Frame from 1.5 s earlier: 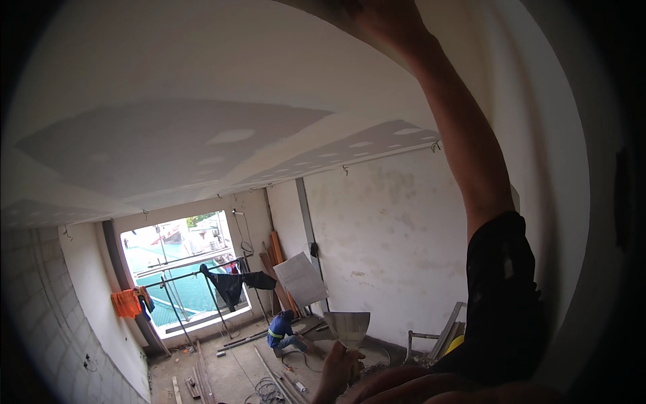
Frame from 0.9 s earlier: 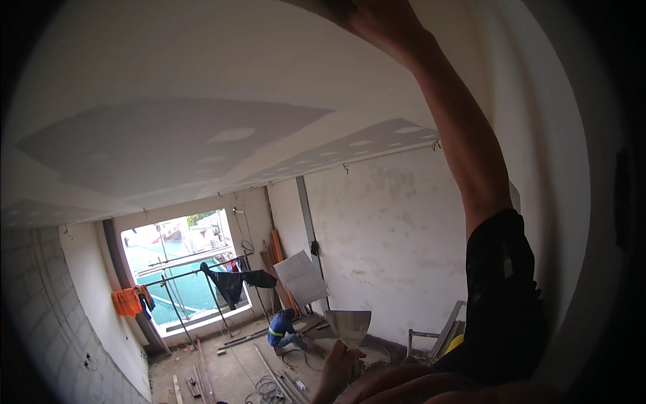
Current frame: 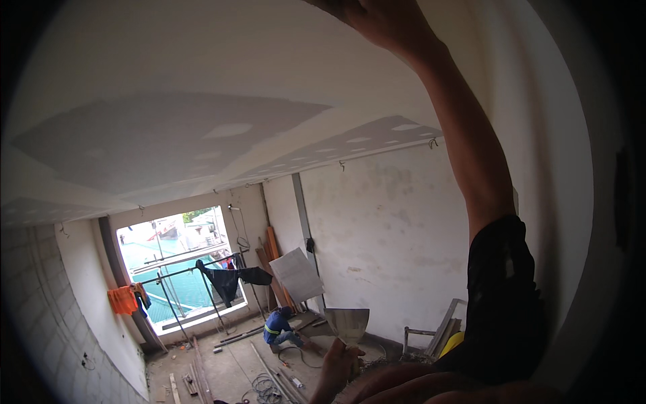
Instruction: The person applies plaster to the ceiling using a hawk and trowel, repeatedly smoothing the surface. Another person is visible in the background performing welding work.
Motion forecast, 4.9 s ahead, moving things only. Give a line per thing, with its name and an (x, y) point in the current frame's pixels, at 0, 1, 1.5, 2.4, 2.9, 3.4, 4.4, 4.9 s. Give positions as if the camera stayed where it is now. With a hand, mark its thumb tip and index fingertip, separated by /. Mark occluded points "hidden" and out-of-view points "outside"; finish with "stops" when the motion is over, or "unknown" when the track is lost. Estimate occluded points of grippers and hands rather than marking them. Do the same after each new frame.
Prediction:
wide putty knife with yellow-black handle: (348, 331) (336, 324) (330, 317) (328, 304) (284, 299) (299, 308) (311, 367) (310, 366)
flat rectangular steel scraper: (328, 6) (330, 37) (355, 239) (355, 274) (333, 307) (322, 305) (426, 11) outside
left hand: (356, 351)/(355, 339) (342, 341)/(341, 330) (313, 332)/(335, 314) (319, 316)/(322, 296) (301, 307)/(292, 300) (307, 323)/(291, 305) (319, 370)/(316, 364) (321, 378)/(314, 369)
right hand: outside (379, 66)/(360, 42) (375, 247)/(373, 252) (374, 270)/(360, 269) (349, 301)/(338, 300) (337, 296)/(325, 296) (441, 26)/(441, 13) outside

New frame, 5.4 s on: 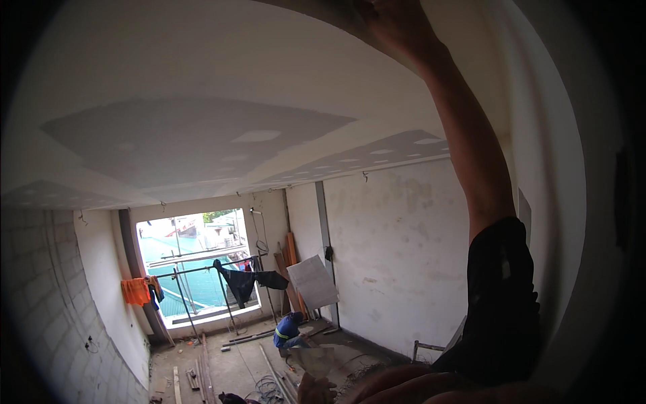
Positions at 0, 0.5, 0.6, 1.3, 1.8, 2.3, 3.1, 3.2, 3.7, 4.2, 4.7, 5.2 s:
wide putty knife with yellow-black handle: (316, 366) (317, 365) (319, 365) (322, 362) (322, 361) (324, 360) (326, 357) (326, 358) (317, 352) (325, 324) (335, 324) (337, 329)
flat rectangular steel scraper: (341, 10) (339, 14) (340, 15) (340, 14) (341, 14) (333, 16) (329, 25) (328, 29) (354, 75) (363, 235) (357, 307) (364, 308)
left hand: (323, 378)/(324, 378) (326, 378)/(327, 376) (326, 377)/(327, 375) (329, 376)/(329, 371) (329, 374)/(327, 367) (329, 373)/(329, 367) (333, 369)/(332, 368) (332, 371)/(333, 369) (320, 364)/(323, 363) (309, 338)/(322, 323) (328, 333)/(335, 315) (324, 342)/(330, 324)
right hand: outside outside outside outside outside (350, 6)/outside (356, 40)/(349, 34) (358, 46)/(349, 39) (394, 107)/(379, 82) (369, 250)/(367, 232) (368, 306)/(356, 298) (384, 305)/(367, 302)

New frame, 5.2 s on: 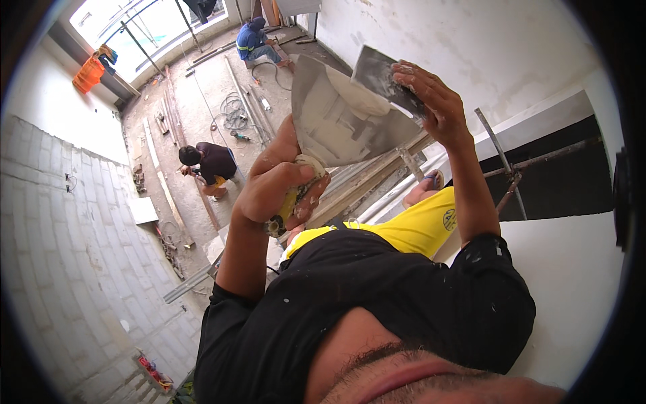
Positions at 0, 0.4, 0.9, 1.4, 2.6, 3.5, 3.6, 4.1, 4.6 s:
wide putty knife with yellow-black handle: (335, 133) (252, 73) (269, 72) (259, 110) (338, 188) (338, 194) stops
flat rectangular steel scraper: (386, 81) (352, 107) (318, 112) (574, 98) hidden hidden hidden hidden hidden
left hand: (304, 168)/(319, 107) (283, 97)/(269, 77) (280, 103)/(263, 75) (282, 140)/(276, 119) (336, 214)/(339, 193) (330, 219)/(334, 198) stops
right hand: (419, 90)/(398, 75) (383, 120)/(369, 105) (362, 124)/(335, 110) (576, 162)/(578, 121) unknown

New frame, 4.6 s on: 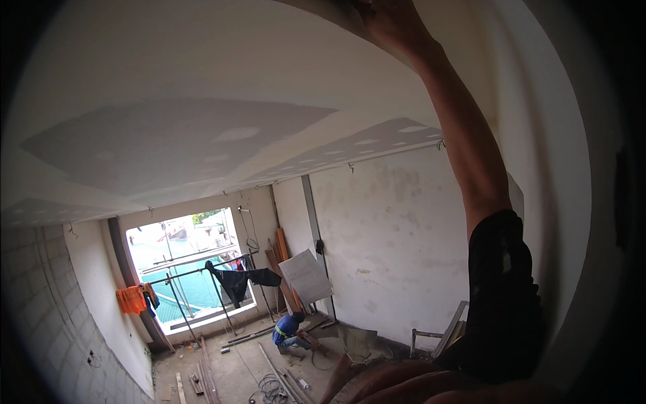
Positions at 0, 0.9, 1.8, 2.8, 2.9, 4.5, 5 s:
wide putty knife with yellow-black handle: (358, 347) (358, 347) (344, 333) (329, 321) (328, 319) (293, 289) (322, 339)
flat rectangular steel scraper: (341, 8) (333, 15) (350, 43) (357, 273) (352, 284) (358, 247) (405, 12)
left hand: (356, 365)/(355, 354) (359, 364)/(359, 353) (341, 352)/(346, 336) (315, 332)/(328, 312) (316, 332)/(328, 312) (306, 311)/(299, 290) (332, 352)/(323, 344)
right hand: outside (363, 22)/(355, 15) (384, 72)/(375, 62) (362, 281)/(354, 274) (363, 288)/(353, 281) (378, 251)/(373, 244) (431, 40)/(432, 28)

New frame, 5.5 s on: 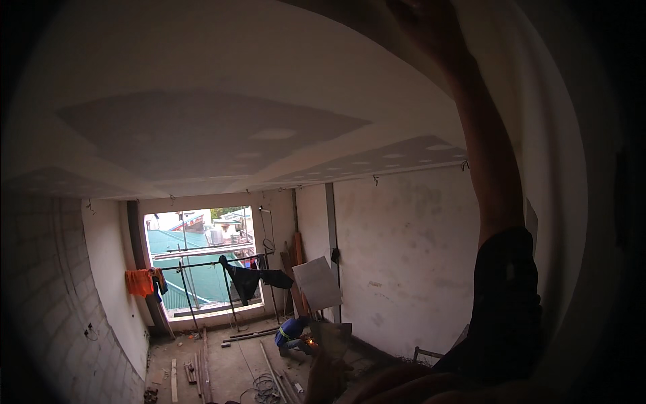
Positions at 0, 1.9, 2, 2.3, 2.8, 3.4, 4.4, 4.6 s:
flat rectangular steel scraper: (376, 12) (341, 11) (340, 11) (341, 10) (350, 8) (359, 5) (344, 11) (346, 13)
left hand: (341, 361)/(326, 343) (344, 361)/(339, 347) (344, 361)/(339, 347) (345, 359)/(339, 346) (347, 359)/(342, 345) (350, 361)/(340, 341) (349, 362)/(341, 346) (349, 364)/(341, 350)
right hand: outside outside outside (356, 2)/outside outside outside outside outside

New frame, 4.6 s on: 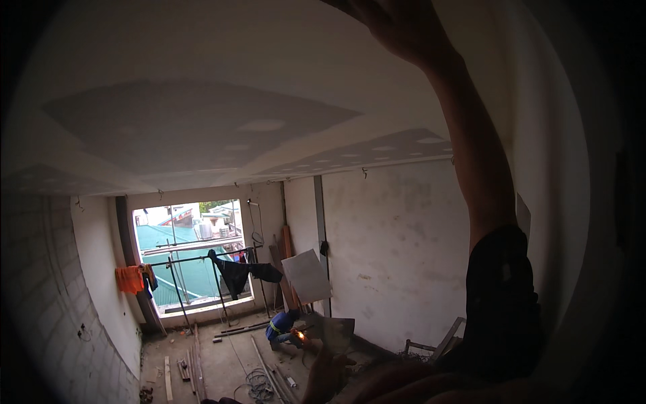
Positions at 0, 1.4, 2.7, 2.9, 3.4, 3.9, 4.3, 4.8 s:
wide putty knife with yellow-black handle: (335, 339) (325, 325) (317, 311) (320, 312) (321, 311) (325, 313) (329, 313) (331, 314)
flat rectangular steel scraper: (341, 7) (373, 200) hidden hidden (402, 20) (398, 21) (389, 19) (394, 20)
left hand: (342, 360)/(334, 346) (319, 348)/(320, 331) (310, 332)/(308, 304) (309, 332)/(309, 307) (311, 333)/(309, 306) (315, 335)/(314, 308) (319, 335)/(319, 307) (323, 335)/(322, 308)
right hand: outside (388, 219)/(382, 205) outside outside outside outside (410, 6)/outside (413, 34)/(405, 14)

